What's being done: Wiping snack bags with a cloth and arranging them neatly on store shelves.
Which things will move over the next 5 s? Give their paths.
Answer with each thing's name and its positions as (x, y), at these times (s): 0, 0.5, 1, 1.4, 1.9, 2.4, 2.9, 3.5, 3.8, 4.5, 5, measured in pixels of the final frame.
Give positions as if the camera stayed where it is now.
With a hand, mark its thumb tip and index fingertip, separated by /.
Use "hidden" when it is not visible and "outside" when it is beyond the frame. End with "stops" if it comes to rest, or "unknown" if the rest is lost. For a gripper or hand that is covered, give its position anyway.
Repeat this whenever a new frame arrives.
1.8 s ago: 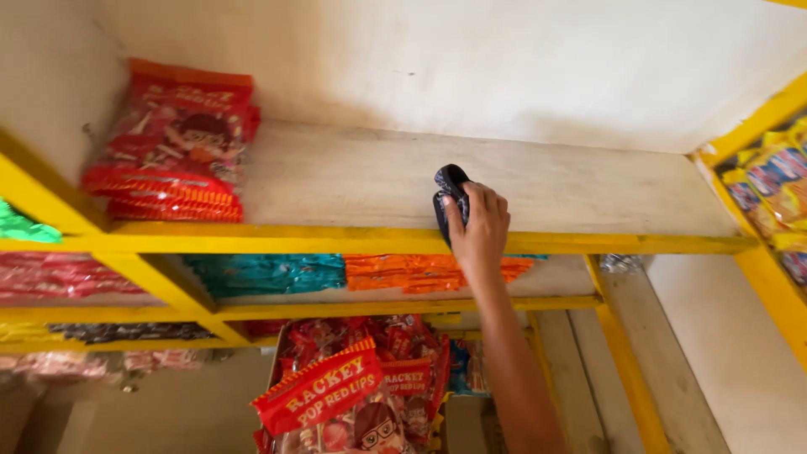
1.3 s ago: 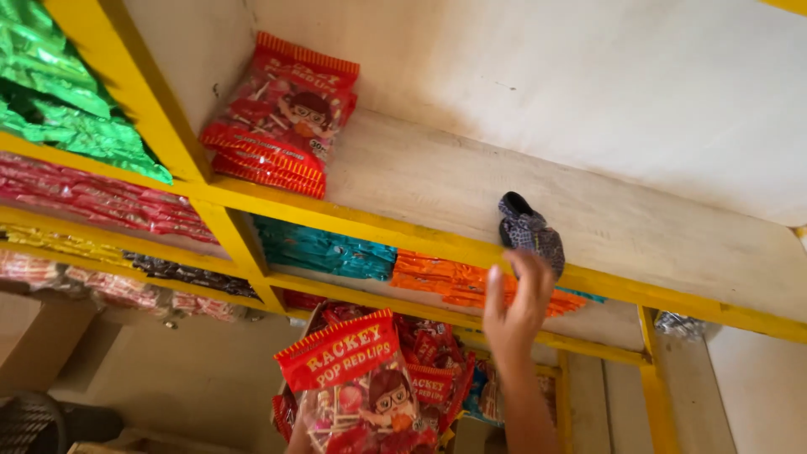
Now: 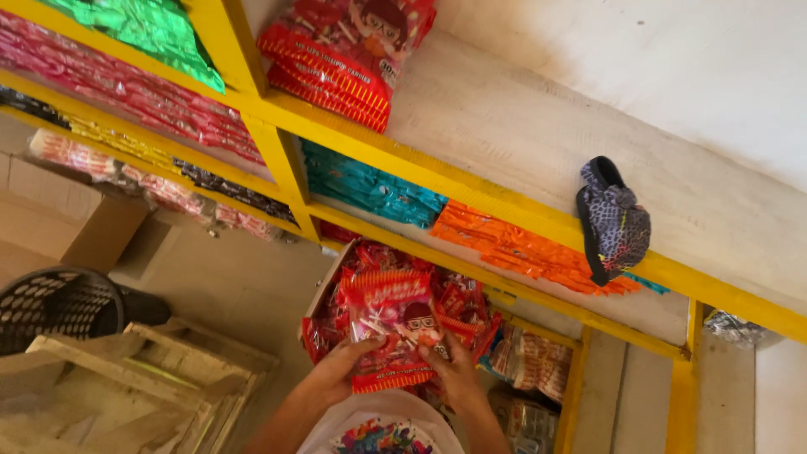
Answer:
red Rackey lollipop bag: (393, 330) (406, 332) (406, 340) (417, 343) (416, 348) (410, 355) (410, 357) (410, 358) (407, 359) (407, 341) (404, 352)
left hand: (380, 338)/(387, 333) (383, 352)/(389, 331) (377, 327)/(386, 330) (392, 350)/(397, 342) (382, 345)/(403, 347) (371, 341)/(382, 357) (376, 341)/(381, 349) (378, 339)/(379, 343) (391, 365)/(394, 328) (387, 355)/(391, 310) (381, 366)/(387, 317)
right hand: (422, 342)/(430, 323) (433, 352)/(430, 339) (435, 348)/(432, 331) (447, 348)/(442, 337) (444, 358)/(443, 346) (432, 370)/(442, 345) (432, 372)/(450, 351) (433, 370)/(444, 352) (431, 367)/(440, 344) (428, 348)/(439, 323) (463, 295)/(450, 298)

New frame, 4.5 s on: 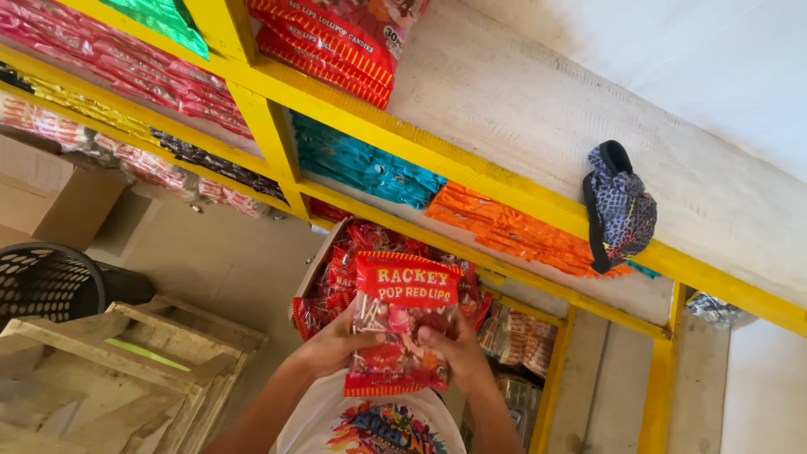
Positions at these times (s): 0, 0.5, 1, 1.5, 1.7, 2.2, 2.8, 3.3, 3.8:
red Rackey lollipop bag: (402, 324) (399, 335) (396, 325) (397, 322) (401, 308) (424, 95) outside outside outside
left hand: (383, 339)/(385, 292) (377, 350)/(381, 299) (374, 323)/(365, 286) (377, 329)/(361, 281) (380, 322)/(366, 258) (307, 159)/(295, 98) (360, 71)/outside (341, 90)/(352, 17) (323, 82)/(312, 2)
right hand: (423, 330)/(434, 304) (459, 276)/(445, 279) (446, 300)/(439, 300) (424, 328)/(443, 298) (425, 321)/(435, 288) (454, 119)/(467, 74) outside/(426, 9) outside outside

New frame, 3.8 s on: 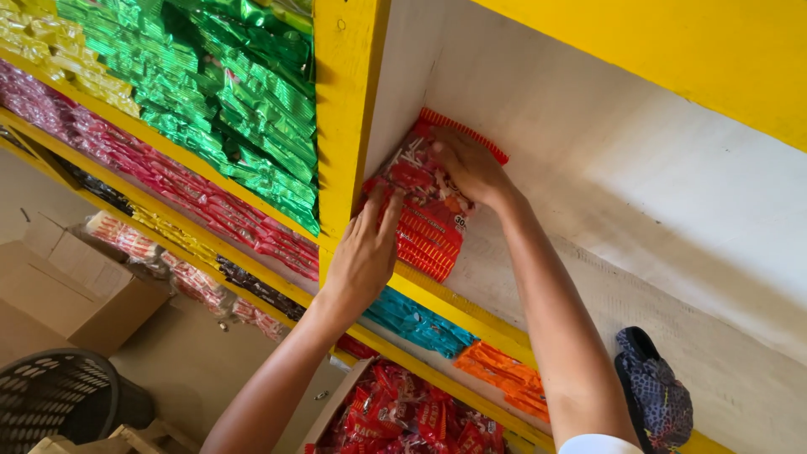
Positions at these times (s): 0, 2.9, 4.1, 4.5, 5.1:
dark patterned cloth: (654, 391) (625, 326) outside outside outside
left hand: (390, 241)/(395, 191) outside outside outside outside
right hand: (439, 145)/(435, 130) (632, 348)/(649, 338) outside outside outside

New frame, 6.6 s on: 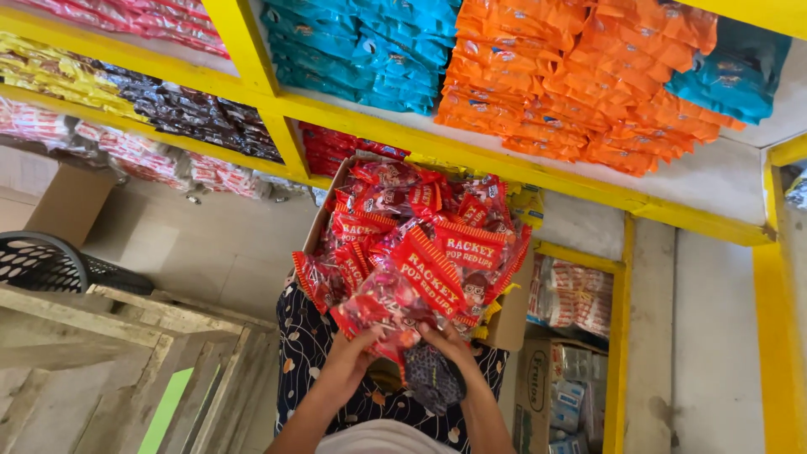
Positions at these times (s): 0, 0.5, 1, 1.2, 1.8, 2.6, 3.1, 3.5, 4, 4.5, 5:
dark patterned cloth: (434, 376) (431, 394) (439, 406) (439, 410) (454, 409) (477, 384) (450, 375) (465, 372) (462, 404) (443, 422) (464, 400)
red Rackey lollipop bag: (403, 293) (396, 290) (385, 312) (384, 324) (387, 315) (371, 341) (374, 342) (370, 343) (366, 326) (363, 341) (367, 333)
left hand: (375, 330)/(376, 309) (357, 330)/(369, 312) (373, 344)/(374, 322) (371, 344)/(377, 335) (374, 363)/(381, 342) (361, 371)/(373, 343) (362, 370)/(373, 347) (356, 352)/(373, 345) (318, 320)/(372, 321) (345, 337)/(372, 338) (337, 334)/(372, 329)
right hand: (424, 323)/(417, 310) (413, 350)/(407, 331) (412, 366)/(405, 343) (417, 360)/(410, 338) (422, 359)/(415, 329) (448, 338)/(427, 316) (430, 327)/(416, 303) (440, 324)/(429, 298) (423, 365)/(402, 344) (400, 379)/(380, 351) (432, 352)/(435, 310)

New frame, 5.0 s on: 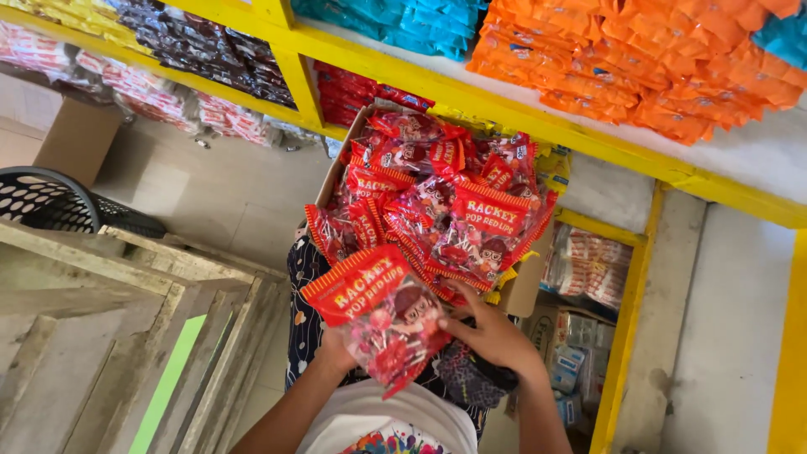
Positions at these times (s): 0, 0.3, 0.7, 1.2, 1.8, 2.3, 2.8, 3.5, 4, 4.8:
dark patterned cloth: (472, 375) (440, 378) (430, 369) (424, 372) (429, 361) (429, 374) (416, 381) (396, 313) (423, 280) (453, 289)
red Rackey lollipop bag: (380, 319) (379, 293) (373, 295) (368, 298) (373, 302) (377, 292) (376, 281) (389, 283) (405, 307) (418, 322)
left hand: (344, 296)/(379, 293) (347, 287)/(376, 279) (332, 282)/(370, 273) (335, 285)/(373, 277) (341, 287)/(372, 282) (356, 293)/(374, 280) (345, 274)/(373, 265) (365, 281)/(387, 278) (373, 278)/(409, 277) (388, 285)/(417, 293)
right hand: (442, 324)/(447, 281) (429, 319)/(428, 301) (419, 316)/(415, 304) (416, 320)/(418, 302) (431, 303)/(424, 301) (424, 316)/(417, 305) (413, 317)/(405, 310) (384, 329)/(401, 292) (414, 295)/(436, 262) (441, 289)/(465, 261)

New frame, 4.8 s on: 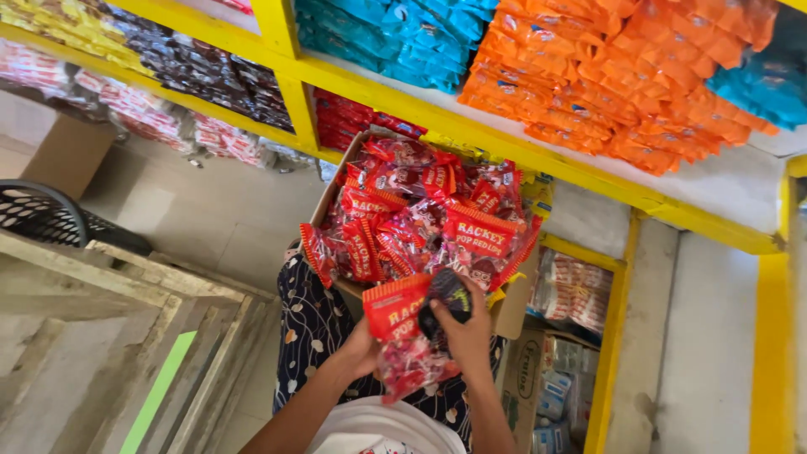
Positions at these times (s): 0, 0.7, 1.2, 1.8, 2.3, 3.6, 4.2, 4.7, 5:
dark patterned cloth: (445, 303) (423, 300) (428, 277) (430, 284) stops
left hand: (381, 300)/(409, 310) (378, 302)/(414, 305) (376, 305)/(416, 307) (379, 308)/(414, 313) (380, 307)/(414, 311) (395, 331)/(413, 330) (393, 336)/(412, 331) (393, 337)/(414, 335) (392, 337)/(413, 339)
right hand: (433, 302)/(456, 276) (420, 304)/(435, 278) (427, 280)/(443, 260) (424, 284)/(443, 268) (423, 285)/(445, 267) (425, 292)/(444, 270) stops

